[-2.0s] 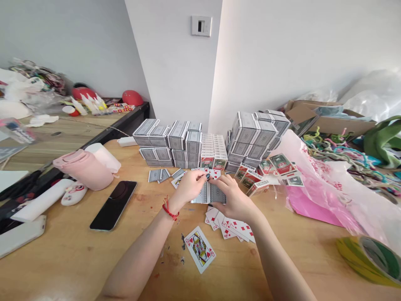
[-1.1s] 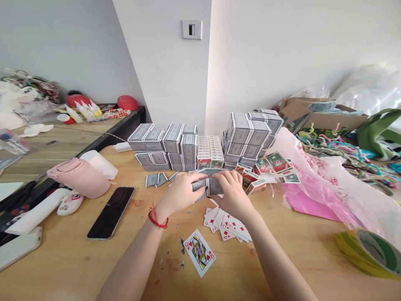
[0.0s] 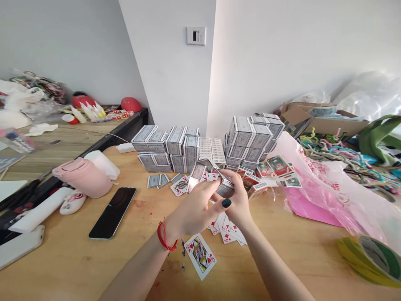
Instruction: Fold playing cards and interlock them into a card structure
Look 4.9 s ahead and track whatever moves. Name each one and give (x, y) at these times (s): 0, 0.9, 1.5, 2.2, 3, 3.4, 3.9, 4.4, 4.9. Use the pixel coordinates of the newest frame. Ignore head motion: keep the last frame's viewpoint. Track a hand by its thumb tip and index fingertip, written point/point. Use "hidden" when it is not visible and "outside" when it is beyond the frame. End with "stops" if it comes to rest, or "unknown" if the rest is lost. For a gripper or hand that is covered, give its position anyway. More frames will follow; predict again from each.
heart-shaped ring of folded cards: (210, 178) (215, 189) (217, 191) (213, 195) (196, 195) (179, 181) (187, 201) (200, 211) (204, 220)
fan of red number cards: (228, 229) (228, 229) (228, 229) (228, 229) (228, 229) (228, 229) (237, 227) (237, 221) (240, 224)
left hand: (229, 202)/(228, 188) (195, 171)/(203, 164) (198, 169)/(206, 165) (199, 173)/(209, 175) (187, 177)/(193, 178) (166, 165)/(170, 163) (176, 176)/(183, 176) (197, 189)/(201, 191) (200, 200)/(205, 201)
right hand: (214, 191)/(221, 173) (242, 182)/(240, 177) (237, 174)/(232, 172) (228, 176)/(221, 174) (215, 183)/(206, 182) (215, 241)/(202, 235) (204, 229)/(199, 228) (242, 234)/(235, 235) (224, 196)/(221, 193)

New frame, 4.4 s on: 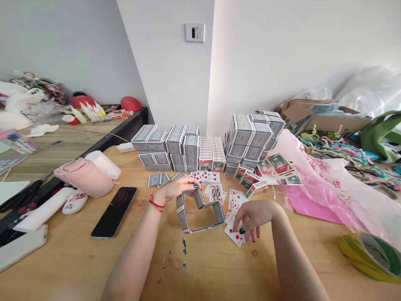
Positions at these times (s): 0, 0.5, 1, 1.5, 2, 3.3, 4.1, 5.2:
heart-shaped ring of folded cards: (200, 210) (204, 219) (204, 226) stops
queen of hearts card: (215, 193) (215, 193) (215, 193) (215, 194) (215, 193) (215, 189) (219, 182) (218, 184)
folded grey-backed card: (154, 180) (154, 180) (157, 176) (165, 178) (180, 180) (193, 179) (201, 181) (201, 181)
folded grey-backed card: (165, 179) (165, 179) (164, 181) hidden hidden (202, 199) stops
left hand: (197, 188)/(201, 190) (200, 199)/(205, 200) (162, 178)/(164, 174) (170, 186)/(167, 176) (184, 189)/(184, 177) (190, 176)/(190, 174) (200, 181)/(200, 179) (199, 181)/(200, 177)
right hand: (242, 232)/(235, 233) (224, 194)/(221, 192) (217, 193)/(216, 184) (216, 195)/(217, 190) (215, 194)/(216, 192) (215, 196)/(217, 190) (222, 185)/(221, 180) (218, 191)/(219, 177)

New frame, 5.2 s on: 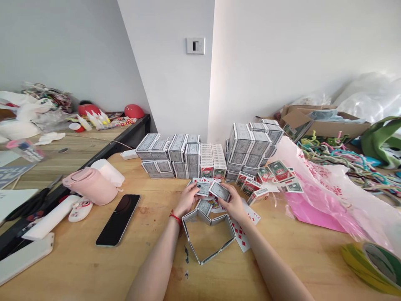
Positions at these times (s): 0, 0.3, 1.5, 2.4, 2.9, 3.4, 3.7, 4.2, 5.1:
queen of hearts card: (219, 191) (217, 194) (215, 199) (211, 209) stops
folded grey-backed card: (204, 207) (204, 207) (204, 207) (212, 201) (224, 188) (221, 189) (221, 192) stops
left hand: (201, 189)/(202, 184) (200, 188)/(201, 184) (208, 196)/(208, 188) (199, 190)/(194, 179) (201, 188)/(196, 183) (204, 190)/(201, 184) (205, 191)/(204, 186) stops
right hand: (220, 198)/(221, 184) (217, 201)/(217, 187) (212, 206)/(217, 185) (209, 206)/(212, 201) (224, 192)/(226, 186) (221, 193)/(221, 187) (219, 194)/(219, 190) stops

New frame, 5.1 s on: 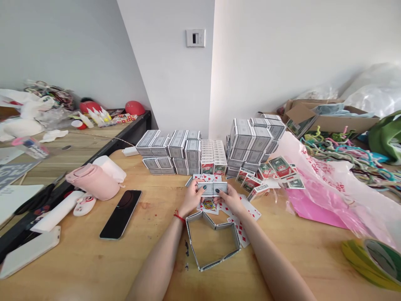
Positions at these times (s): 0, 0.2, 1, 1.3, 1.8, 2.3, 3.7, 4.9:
queen of hearts card: (209, 205) (209, 205) (209, 205) (206, 204) (213, 194) (216, 190) (218, 188) (218, 187)
folded grey-backed card: (206, 190) (206, 189) (200, 182) (197, 179) (197, 176) (203, 179) stops
folded grey-backed card: (220, 189) (220, 189) (214, 183) (210, 187) (194, 191) (199, 193) stops
left hand: (206, 188)/(204, 183) (206, 188)/(205, 183) (203, 185)/(195, 174) (201, 185)/(199, 179) (193, 180)/(192, 174) (199, 184)/(197, 176) stops
right hand: (218, 190)/(220, 188) (217, 191)/(219, 188) (227, 184)/(219, 188) (208, 211)/(210, 199) (214, 196)/(215, 197) (218, 191)/(218, 194) (219, 194)/(220, 179) (219, 194)/(220, 180)

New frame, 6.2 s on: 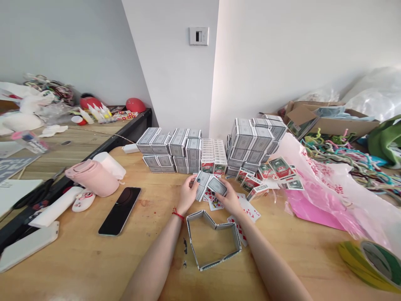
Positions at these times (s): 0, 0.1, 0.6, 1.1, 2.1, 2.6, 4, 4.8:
folded grey-backed card: (204, 179) (203, 178) (203, 179) (203, 180) (204, 185) (204, 189) (202, 187) (201, 189)
folded grey-backed card: (200, 193) (200, 193) (200, 193) (200, 196) (198, 201) (198, 204) stops
left hand: (198, 182)/(198, 176) (198, 182)/(197, 175) (198, 182)/(198, 176) (204, 187)/(200, 175) (203, 187)/(206, 181) (203, 189)/(203, 191) (204, 187)/(204, 185) (207, 191)/(204, 183)
right hand: (217, 194)/(218, 179) (217, 194)/(219, 179) (216, 194)/(218, 179) (216, 196)/(215, 181) (217, 200)/(214, 184) (219, 202)/(213, 187) (217, 188)/(219, 190) (217, 190)/(218, 192)

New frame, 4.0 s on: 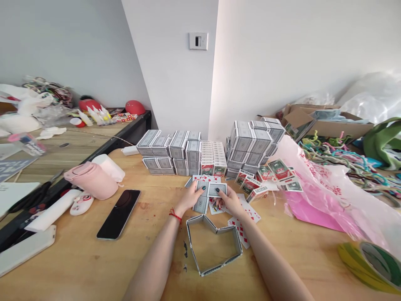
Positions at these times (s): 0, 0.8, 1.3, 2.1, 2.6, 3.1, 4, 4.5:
folded grey-backed card: (202, 189) (201, 191) (202, 191) (204, 193) (204, 193) (211, 186) (208, 187) (207, 187)
folded grey-backed card: (200, 205) (199, 208) (199, 210) (203, 210) (203, 209) (208, 202) stops
left hand: (204, 189)/(205, 187) (207, 194)/(204, 185) (206, 191)/(204, 186) (205, 189)/(205, 187) (204, 188)/(204, 186) (193, 187)/(196, 180) (191, 183)/(186, 176) (180, 179)/(181, 177)

